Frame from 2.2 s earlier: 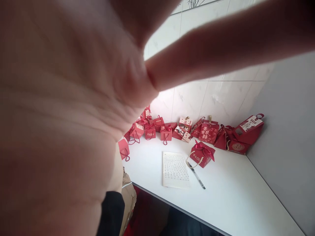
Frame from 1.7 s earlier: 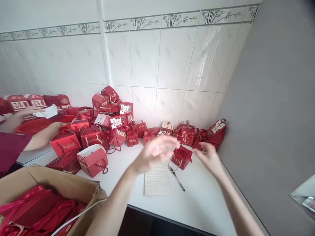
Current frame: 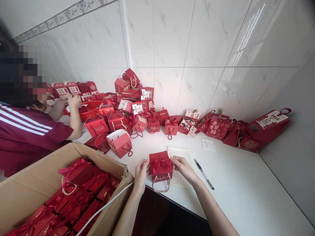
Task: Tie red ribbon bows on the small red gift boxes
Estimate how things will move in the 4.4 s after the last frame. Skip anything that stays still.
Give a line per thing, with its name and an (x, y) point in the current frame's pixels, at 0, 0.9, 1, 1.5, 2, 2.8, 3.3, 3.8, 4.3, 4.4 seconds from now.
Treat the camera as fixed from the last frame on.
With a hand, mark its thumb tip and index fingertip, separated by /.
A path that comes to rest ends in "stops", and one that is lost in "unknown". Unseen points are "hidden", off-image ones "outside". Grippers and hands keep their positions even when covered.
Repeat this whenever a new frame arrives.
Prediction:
red gift box with ribbon bow and gold rope handles: (160, 167) (161, 168) (161, 170) (165, 178) (167, 180) (167, 175) (166, 175) (168, 176) stops
left hand: (150, 161)/(146, 168) (149, 154)/(152, 158) (151, 154)/(151, 158) (155, 166)/(152, 167) (155, 170)/(161, 164) (157, 171)/(156, 162) (161, 166)/(159, 161) (167, 169)/(168, 172) (168, 172)/(169, 174) (168, 173)/(168, 175)
right hand: (170, 157)/(174, 166) (168, 151)/(167, 152) (167, 150)/(165, 152) (155, 157)/(152, 152) (167, 173)/(170, 160) (177, 174)/(174, 159) (165, 191)/(163, 179) (170, 189)/(166, 190) (165, 191)/(160, 192) (164, 191)/(159, 193)

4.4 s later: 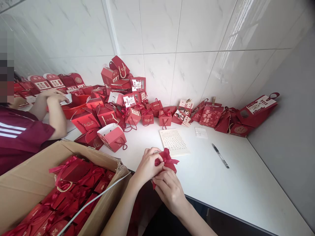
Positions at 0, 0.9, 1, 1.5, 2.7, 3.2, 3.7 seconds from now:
left hand: (161, 163)/(162, 165) (161, 163)/(163, 165) (162, 163)/(163, 164) (159, 160)/(161, 156) (153, 154)/(149, 164) (150, 158)/(150, 167) (146, 175)/(148, 178)
right hand: (157, 181)/(152, 183) (171, 163)/(177, 173) (172, 165)/(178, 175) (173, 148)/(180, 155) (171, 156)/(176, 166) (173, 155)/(174, 165) (171, 182)/(170, 150)

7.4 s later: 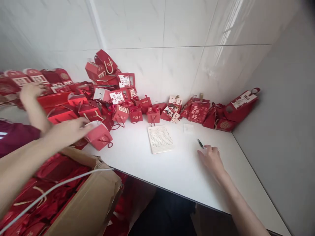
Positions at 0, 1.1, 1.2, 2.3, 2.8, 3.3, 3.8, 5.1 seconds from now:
black and clear pen: (203, 146) (194, 151) (187, 146) (184, 145) (188, 142) (175, 155) (179, 152) (215, 160)
paper notepad with handwriting: (160, 139) (170, 139) stops
left hand: (108, 124)/(104, 122) (172, 136)/(172, 136) (171, 137)/(172, 136) (172, 137)/(172, 135) (173, 137)/(172, 135) (171, 135)/(172, 135) (160, 133)/(163, 132) (153, 122)/(144, 116)
right hand: (200, 151)/(204, 147) (186, 136)/(189, 140) (181, 133)/(180, 136) (170, 142)/(176, 145) (174, 139)/(179, 144) (165, 150)/(169, 153) (168, 143)/(169, 147) (201, 148)/(201, 152)

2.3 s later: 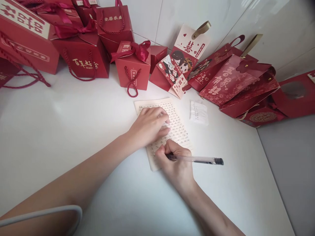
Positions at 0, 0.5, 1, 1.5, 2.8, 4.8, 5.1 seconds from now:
red gift box with ribbon bow, red cords and cream label: (133, 66) (133, 66) (133, 66) (133, 66) (125, 68) (52, 170) (82, 193)
black and clear pen: (193, 159) (206, 159) (177, 216) (188, 207) (252, 205) (242, 210) (217, 184)
left hand: (166, 128)/(167, 125) (167, 129)/(167, 125) (165, 125)/(166, 124) (141, 121)/(148, 119) (128, 88)/(103, 67) (84, 193)/(4, 175) outside/(24, 205)
right hand: (163, 147)/(175, 159) (173, 145)/(183, 161) (146, 183)/(156, 197) (157, 165)/(157, 169) (227, 171)/(215, 169) (243, 195)/(233, 180) (232, 188)/(225, 166)

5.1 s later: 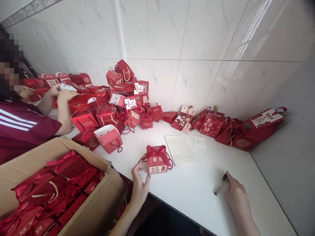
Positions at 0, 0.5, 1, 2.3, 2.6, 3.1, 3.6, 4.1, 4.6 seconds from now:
black and clear pen: (220, 184) (208, 172) stops
left hand: (147, 173)/(141, 163) (147, 154)/(147, 153) (152, 156)/(155, 155) (156, 157)/(155, 159) (156, 157)/(155, 158) (150, 152)/(148, 155) (149, 154)/(148, 159) (148, 154)/(148, 160) (146, 152)/(145, 161)
right hand: (230, 185)/(225, 173) (160, 168)/(158, 161) (153, 170)/(147, 168) (167, 164)/(171, 175) (174, 164)/(176, 173) (159, 152)/(161, 154) (164, 153)/(169, 163) (166, 154)/(172, 164) (177, 152)/(176, 161)

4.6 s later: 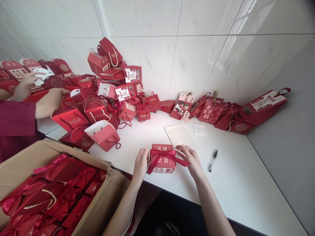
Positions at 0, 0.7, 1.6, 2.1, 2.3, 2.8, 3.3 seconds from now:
left hand: (148, 148)/(147, 157) (161, 151)/(162, 152) (164, 155)/(163, 156) (163, 155)/(162, 156) (164, 155)/(162, 156) (157, 150)/(154, 152) (155, 149)/(153, 156)
right hand: (182, 145)/(180, 154) (162, 172)/(163, 172) (168, 173)/(166, 166) (179, 165)/(186, 175) (190, 158)/(190, 168) (169, 144)/(175, 155) (170, 148)/(172, 156)

